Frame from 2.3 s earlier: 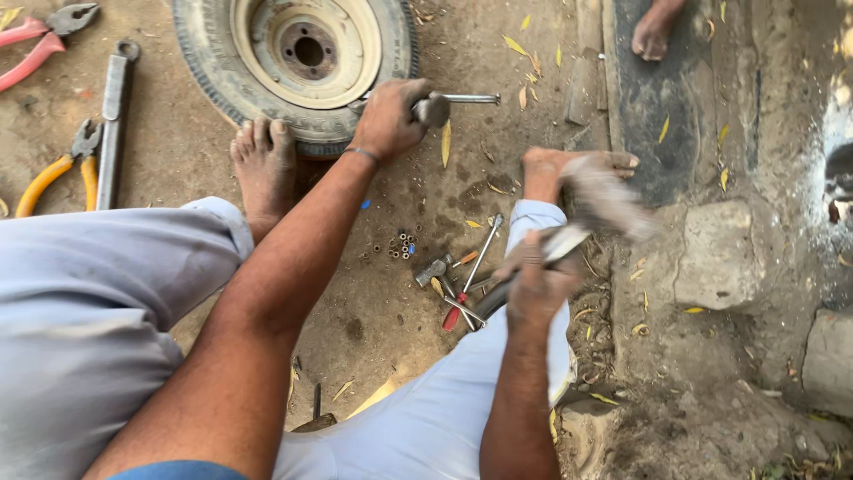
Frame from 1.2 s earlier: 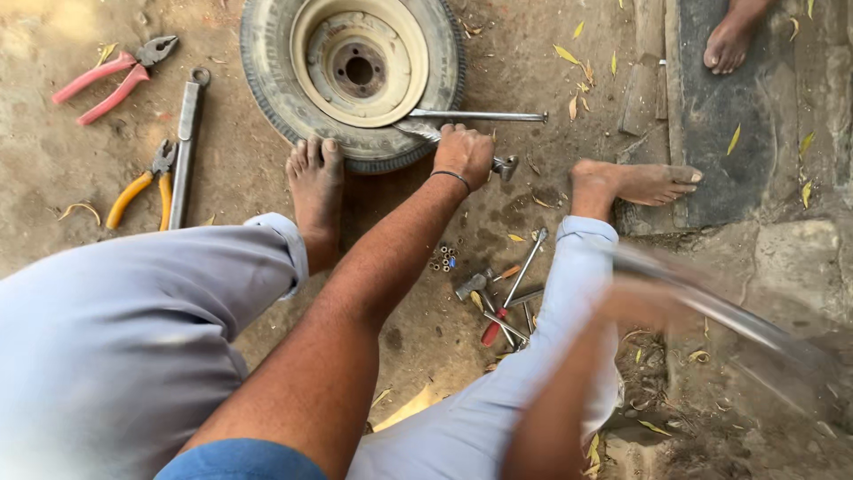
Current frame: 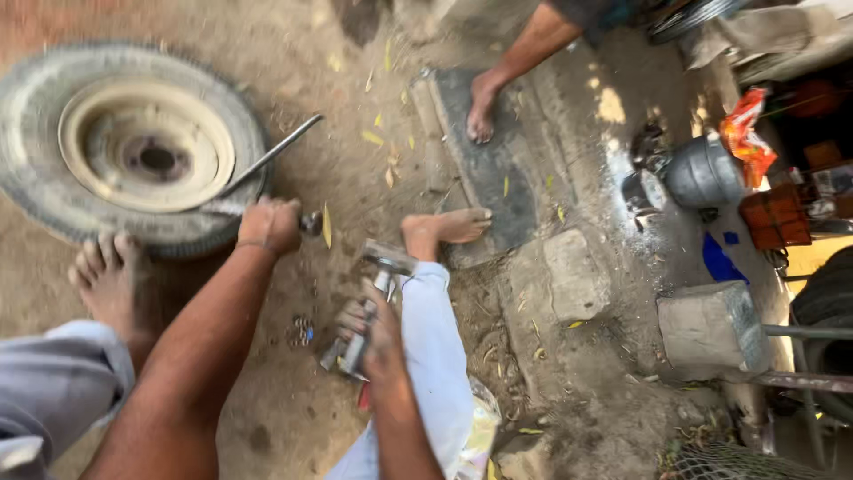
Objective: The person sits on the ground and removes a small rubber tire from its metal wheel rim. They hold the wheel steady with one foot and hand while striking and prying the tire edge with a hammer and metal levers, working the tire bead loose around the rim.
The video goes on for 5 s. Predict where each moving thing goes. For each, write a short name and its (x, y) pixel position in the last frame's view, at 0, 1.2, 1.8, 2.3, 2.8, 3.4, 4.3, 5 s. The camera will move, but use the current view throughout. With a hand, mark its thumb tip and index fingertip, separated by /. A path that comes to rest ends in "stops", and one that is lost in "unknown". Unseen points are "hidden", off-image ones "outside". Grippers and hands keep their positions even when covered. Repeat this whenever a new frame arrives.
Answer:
steel-handled hammer: (373, 304) (644, 367) (388, 297) (398, 302) (539, 307) (329, 300) (300, 312) (439, 301)
ribbed metal chisel lever: (264, 216) (269, 228) (253, 232) (254, 234) (241, 237) (224, 241) (206, 237) (246, 220)
left hand: (293, 226)/(294, 216) (300, 234)/(297, 232) (284, 240)/(284, 236) (285, 242)/(288, 240) (281, 244)/(282, 243) (271, 251)/(268, 250) (205, 251)/(184, 200) (256, 239)/(224, 196)
right hand: (373, 292)/(371, 311) (634, 351)/(602, 359) (391, 277)/(395, 285) (396, 272)/(394, 283) (520, 299)/(511, 296) (315, 296)/(320, 310) (275, 312)/(283, 332) (407, 301)/(410, 307)

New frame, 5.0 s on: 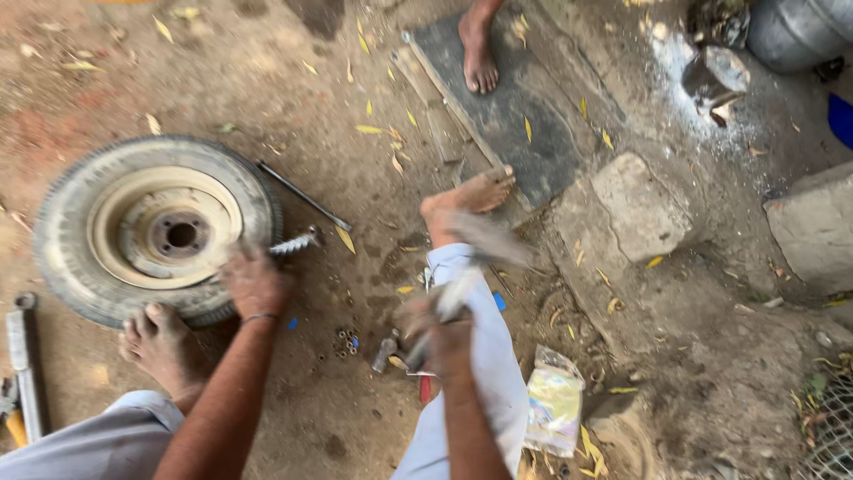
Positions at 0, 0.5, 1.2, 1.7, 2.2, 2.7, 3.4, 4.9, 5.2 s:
steel-handled hammer: (456, 291) (341, 316) (335, 303) (387, 294) (561, 292) (401, 279) (365, 295) (332, 319) (391, 285)
ribbed metal chisel lever: (273, 251) (259, 273) (251, 277) (248, 282) (288, 251) (277, 262) (270, 266) (269, 274) (254, 278)
left hand: (288, 266)/(247, 235) (289, 278)/(281, 268) (280, 283)/(269, 258) (255, 297)/(205, 261) (315, 255)/(307, 238) (306, 261)/(302, 256) (303, 263)/(301, 260) (263, 288)/(240, 254) (249, 300)/(189, 264)
right hand: (420, 300)/(427, 304) (318, 315)/(332, 332) (307, 312)/(323, 330) (377, 287)/(376, 304) (489, 272)/(486, 281) (383, 281)/(387, 286) (344, 300)/(355, 313) (317, 321)/(327, 339) (372, 303)/(379, 318)

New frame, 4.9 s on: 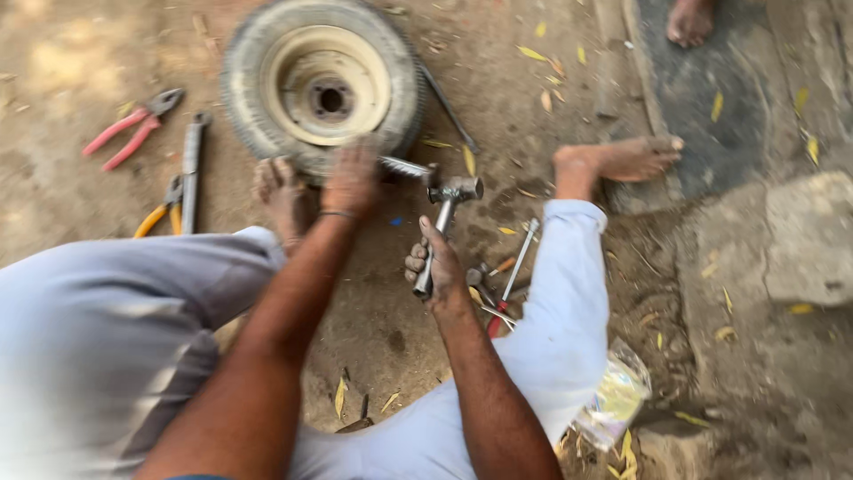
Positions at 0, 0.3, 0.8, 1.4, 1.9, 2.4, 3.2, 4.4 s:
steel-handled hammer: (443, 227) (517, 214) (628, 270) (559, 248) (440, 240) (482, 230) (548, 237) (620, 230)
ribbed metal chisel lever: (393, 165) (379, 165) (409, 148) (401, 160) (398, 158) (399, 157) (404, 148) (408, 157)
left hand: (384, 177)/(375, 137) (369, 183)/(331, 130) (420, 168)/(419, 126) (421, 166)/(423, 158) (417, 176)/(421, 155) (423, 170)/(424, 119) (393, 177)/(355, 131) (431, 161)/(435, 157)
right hand: (429, 223)/(432, 244) (493, 225)/(493, 242) (611, 239)/(591, 254) (575, 216)/(562, 234) (421, 222)/(429, 238) (475, 208)/(477, 222) (538, 213)/(533, 234) (606, 204)/(588, 225)

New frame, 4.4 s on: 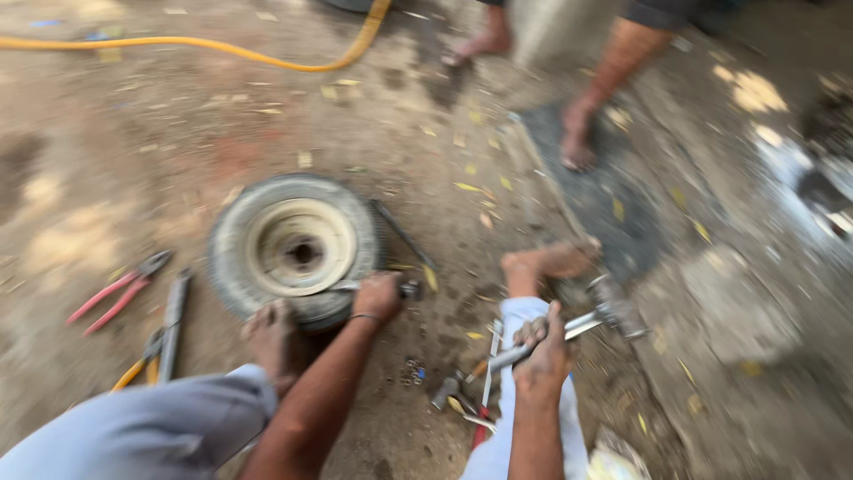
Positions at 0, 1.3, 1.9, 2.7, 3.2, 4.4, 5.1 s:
steel-handled hammer: (570, 329) (503, 313) (439, 328) (467, 331) (408, 345) (459, 334) (450, 332)
ribbed metal chisel lever: (377, 288) (369, 288) (363, 296) (357, 296) (354, 295) (374, 291) (371, 287)
left hand: (398, 289)/(401, 285) (390, 290)/(390, 280) (388, 306)/(388, 295) (391, 317)/(385, 294) (383, 307)/(382, 285) (388, 289)/(387, 281) (384, 292)/(384, 280)
right hand: (552, 308)/(543, 329) (504, 300)/(495, 313) (424, 314)/(427, 335) (471, 314)/(470, 322) (394, 332)/(398, 345) (446, 320)/(443, 329) (443, 317)/(444, 330)

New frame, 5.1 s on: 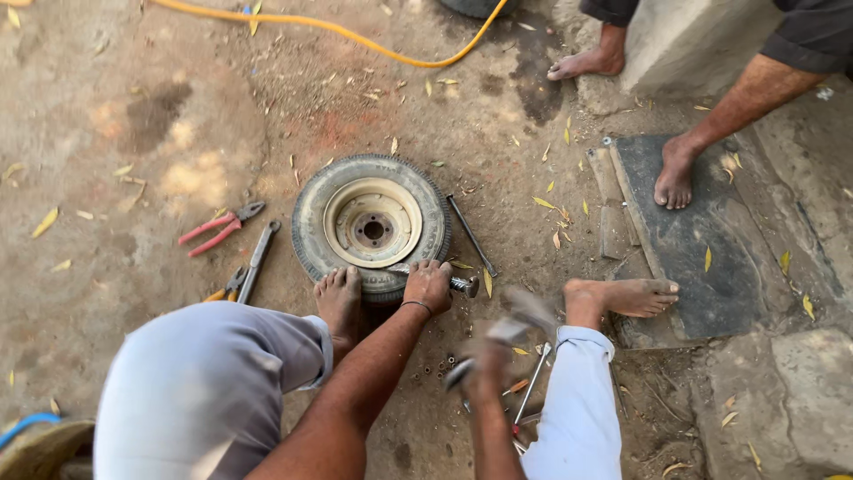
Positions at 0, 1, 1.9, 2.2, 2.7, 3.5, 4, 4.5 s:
steel-handled hammer: (500, 340) (464, 349) (460, 354) (463, 356) (460, 356) (523, 355) (516, 321) (775, 429)
ribbed metal chisel lever: (432, 277) (436, 280) (417, 278) (422, 284) (453, 266) (460, 272) (458, 276) (452, 285)
left hand: (444, 286)/(446, 274) (522, 269)/(499, 275) (405, 308)/(388, 253) (406, 301)/(388, 256) (467, 278)/(474, 250) (485, 278)/(486, 277) (481, 280)/(484, 280) (478, 294)/(483, 291)
right hand: (496, 323)/(494, 336) (480, 307)/(478, 315) (440, 337)/(443, 340) (451, 332)/(451, 335) (441, 359)/(455, 362) (533, 352)/(522, 357) (527, 312)/(524, 324) (767, 396)/(756, 394)

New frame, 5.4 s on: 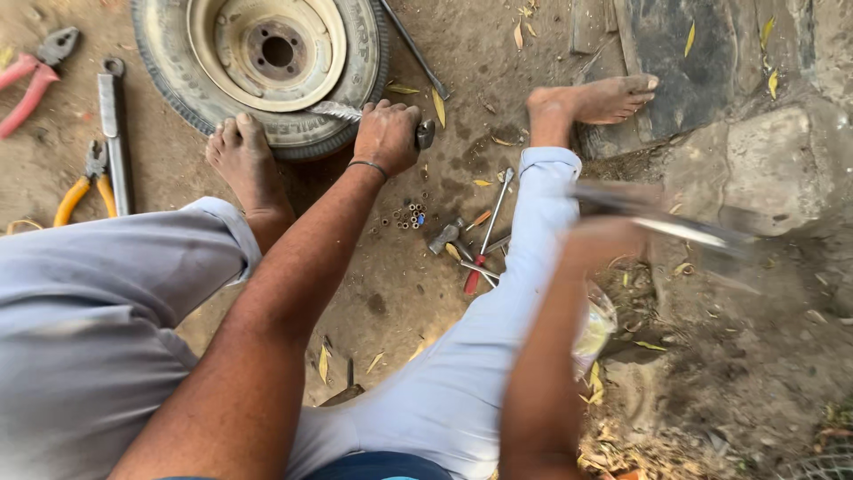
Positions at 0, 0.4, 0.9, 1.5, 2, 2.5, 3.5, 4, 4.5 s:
small tire on cream metal rim: (261, 51) (261, 51) (261, 51) (266, 49) (278, 46) (278, 46) (278, 46) (278, 46) (270, 24)
steel-handled hammer: (673, 229) (479, 185) (416, 207) (484, 196) (647, 244) (574, 186) (502, 211) (601, 204) (416, 188)
ribbed metal chisel lever: (375, 121) (360, 124) (351, 126) (346, 130) (381, 109) (375, 117) (364, 123) (349, 128) (332, 134)
left hand: (411, 135)/(410, 130) (395, 141)/(396, 132) (383, 147)/(390, 131) (336, 144)/(292, 92) (413, 121)/(413, 100) (400, 123)/(402, 119) (394, 133)/(396, 127) (392, 140)/(387, 135) (327, 131)/(325, 91)
right hand: (642, 191)/(620, 204) (471, 188)/(466, 197) (404, 193)/(409, 212) (479, 185)/(476, 199) (632, 201)/(601, 201) (582, 180)/(563, 169) (526, 172)/(515, 189) (618, 178)/(594, 196) (398, 167)/(403, 194)

